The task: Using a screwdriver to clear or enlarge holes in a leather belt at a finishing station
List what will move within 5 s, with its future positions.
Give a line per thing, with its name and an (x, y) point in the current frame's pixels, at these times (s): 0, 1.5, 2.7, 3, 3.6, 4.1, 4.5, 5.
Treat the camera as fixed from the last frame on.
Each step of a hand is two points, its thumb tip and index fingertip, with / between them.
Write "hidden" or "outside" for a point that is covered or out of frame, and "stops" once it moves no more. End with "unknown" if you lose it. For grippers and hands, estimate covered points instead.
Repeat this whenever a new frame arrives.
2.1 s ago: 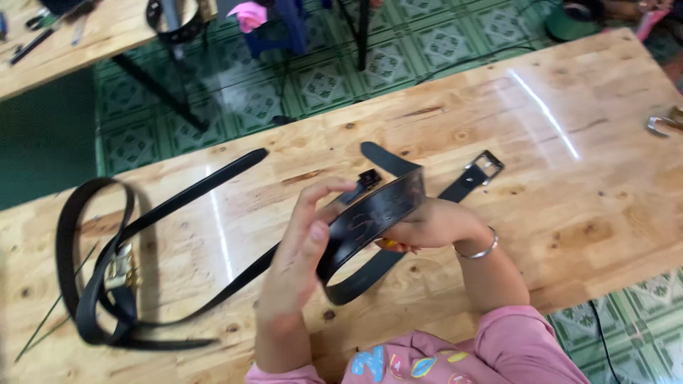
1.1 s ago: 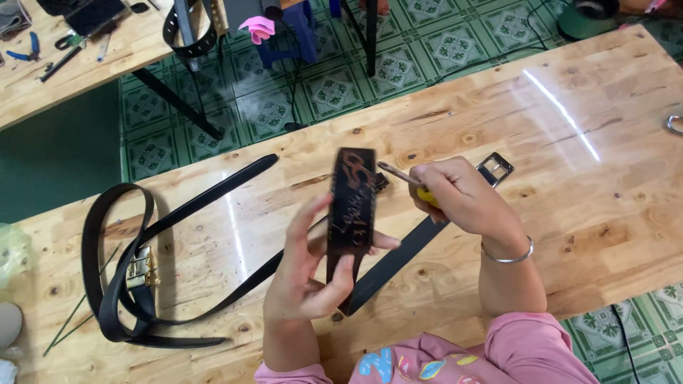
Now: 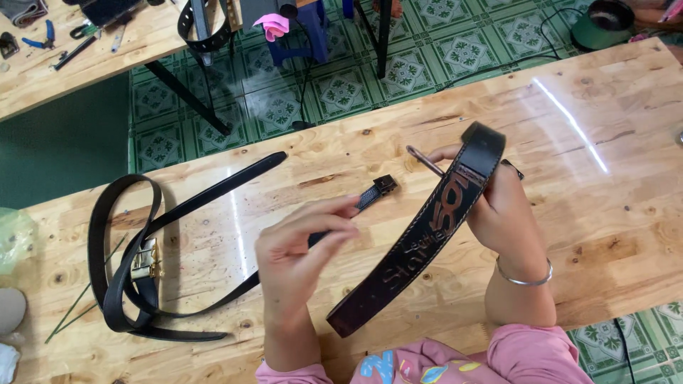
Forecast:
black leather belt with engraved lettering: (422, 240) (393, 233) (392, 237) (386, 257) (401, 253) (404, 260) (409, 260) (391, 264)
screwdriver with yellow and red handle: (435, 169) (437, 175) hidden hidden hidden hidden hidden (429, 245)
left hand: (355, 230)/(357, 228) (420, 214)/(406, 202) (409, 273)/(391, 210) (394, 288)/(403, 236) (386, 294)/(401, 256) (398, 294)/(410, 259) (402, 292)/(416, 259) (397, 282)/(392, 249)
right hand: (464, 183)/(431, 160) (430, 172)/(428, 183) (419, 202)/(425, 219) (430, 217)/(436, 225) (440, 231)/(437, 229) (453, 225)/(463, 229) (442, 245)/(427, 240) (429, 227)/(433, 245)

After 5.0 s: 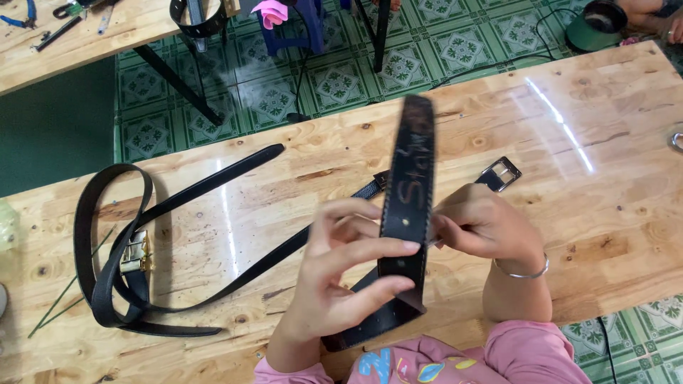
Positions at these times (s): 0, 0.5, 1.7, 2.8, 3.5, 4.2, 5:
black leather belt with engraved lettering: (403, 261) (396, 268) (402, 270) (398, 250) (406, 261) (403, 280) (402, 281)
screwdriver with yellow and red handle: (435, 242) (444, 243) (444, 243) (437, 237) (442, 244) (443, 252) (449, 255)
left hand: (409, 280)/(405, 246) (387, 272)/(394, 258) (380, 274)/(379, 259) (396, 274)/(393, 256) (399, 289)/(388, 268) (389, 274)/(390, 270) (385, 282)/(389, 271)
right hand: (437, 223)/(438, 242) (440, 225)/(474, 239) (445, 225)/(456, 246) (438, 220)/(446, 243) (442, 226)/(447, 248) (446, 237)/(463, 248) (441, 239)/(475, 250)

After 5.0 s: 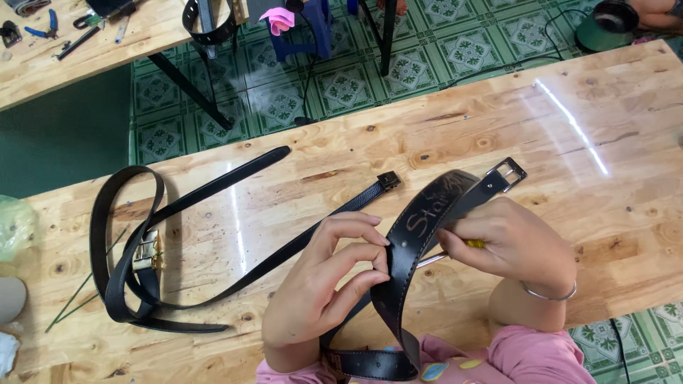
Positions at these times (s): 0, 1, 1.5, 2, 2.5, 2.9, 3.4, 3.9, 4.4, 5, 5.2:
black leather belt with engraved lettering: (397, 275) (394, 273) (398, 266) (401, 271) (391, 256) (394, 254) (399, 260) (401, 265) (398, 265) (396, 257) (399, 258)
left hand: (381, 276)/(385, 266) (387, 284)/(367, 218) (389, 272)/(389, 257) (399, 309)/(392, 290) (391, 284)/(385, 272) (393, 288)/(388, 276) (395, 289)/(388, 265) (390, 276)/(385, 260) (384, 272)/(385, 261) (378, 252)/(388, 254) (382, 254)/(390, 256)
right hand: (440, 237)/(474, 248) (446, 222)/(455, 243) (441, 222)/(447, 241) (442, 243)/(444, 258) (437, 231)/(448, 251) (437, 229)/(448, 251) (443, 230)/(450, 248) (443, 233)/(442, 252) (443, 233)/(453, 251) (453, 237)/(474, 253) (453, 237)/(477, 252)

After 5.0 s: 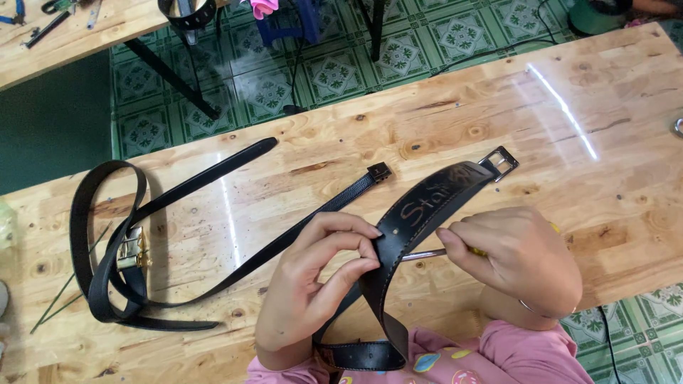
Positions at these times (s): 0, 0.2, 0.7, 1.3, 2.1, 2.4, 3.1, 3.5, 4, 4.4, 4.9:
black leather belt with engraved lettering: (384, 261) (388, 262) (387, 277) (375, 261) (387, 266) (386, 271) (377, 263) (374, 268) (376, 267) (369, 265) (370, 256)
screwdriver with yellow and red handle: (446, 252) (446, 251) (441, 253) (433, 212) hidden hidden hidden (419, 261) (421, 241) (415, 237) (421, 238)
left hand: (365, 257)/(376, 257) (370, 258)/(378, 260) (365, 267)/(370, 268) (374, 291)/(357, 261) (380, 303)/(360, 269) (372, 284)/(369, 260) (362, 272)/(358, 253) (358, 278)/(358, 259) (362, 275)/(360, 254) (355, 276)/(356, 265) (355, 270)/(357, 262)
right hand: (445, 234)/(466, 250) (445, 234)/(469, 249) (445, 238)/(465, 250) (439, 189)/(442, 218) (425, 216)/(457, 225) (427, 213)/(448, 223) (406, 237)/(420, 247) (396, 250)/(422, 273) (426, 223)/(430, 242) (423, 218)/(417, 234) (431, 216)/(450, 236)

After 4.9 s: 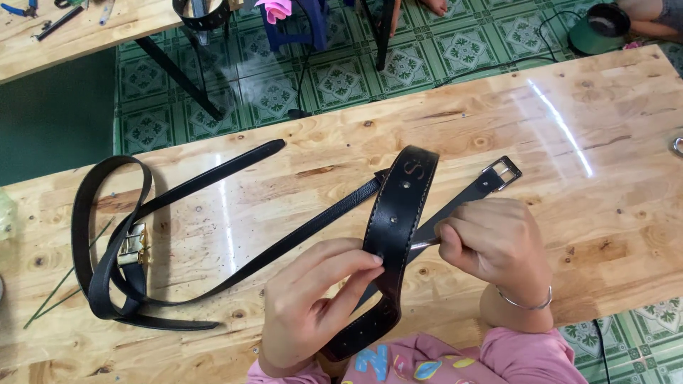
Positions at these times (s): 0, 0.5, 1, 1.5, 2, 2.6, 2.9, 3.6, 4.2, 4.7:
black leather belt with engraved lettering: (390, 256) (391, 255) (390, 258) (373, 259) (362, 241) (396, 267) (397, 273) (391, 271) (388, 281) (386, 281)
screwdriver with yellow and red handle: (433, 242) (435, 245) (434, 246) (422, 240) (446, 211) (434, 234) (430, 252) (427, 242) (429, 255) (430, 254)
left hand: (373, 269)/(376, 261) (376, 277)/(380, 264) (375, 277)/(379, 264) (368, 269)/(381, 184) (367, 256)/(333, 178) (398, 294)/(400, 202) (401, 300)/(416, 212) (377, 266)/(379, 254) (370, 279)/(374, 273) (365, 281)/(374, 276)
right hand: (444, 220)/(462, 241) (445, 224)/(458, 243) (442, 224)/(457, 245) (426, 223)/(452, 241) (453, 198)/(475, 226) (440, 216)/(448, 233) (430, 238)/(440, 256) (423, 224)/(438, 251) (424, 241)/(441, 262) (426, 241)/(457, 255)

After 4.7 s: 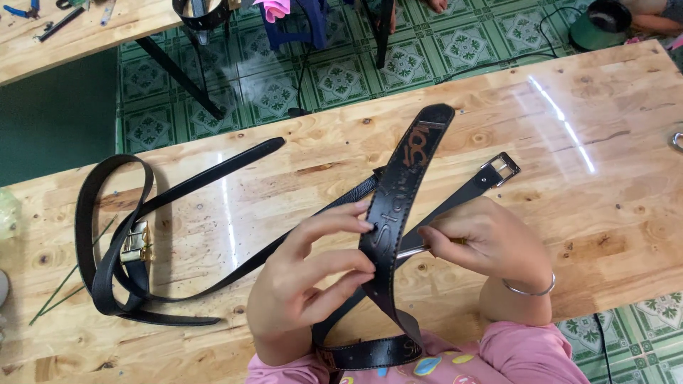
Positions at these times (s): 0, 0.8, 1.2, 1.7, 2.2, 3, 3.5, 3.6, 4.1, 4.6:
black leather belt with engraved lettering: (381, 272) (360, 219) (422, 231) (430, 216) (433, 193) (406, 216) (417, 214) (420, 218) (421, 219) (425, 224)
screwdriver with yellow and red handle: (427, 247) (438, 219) (544, 162) (562, 139) (480, 215) (438, 219) hidden hidden hidden hidden
left hand: (361, 272)/(369, 268) (353, 210)/(324, 166) (391, 308)/(399, 253) (380, 277)/(394, 229) (409, 289)/(421, 212) (392, 268)/(404, 218) (397, 278)/(410, 231) (402, 285)/(415, 232) (403, 289)/(412, 231) (398, 297)/(410, 258)
right hand: (423, 234)/(453, 248) (389, 259)/(384, 192) (507, 143)/(525, 156) (605, 129)/(546, 135) (427, 215)/(441, 203) (451, 188)/(441, 213) (452, 195)/(464, 217) (450, 199)/(463, 218) (452, 195)/(464, 214) (461, 204)/(472, 224)

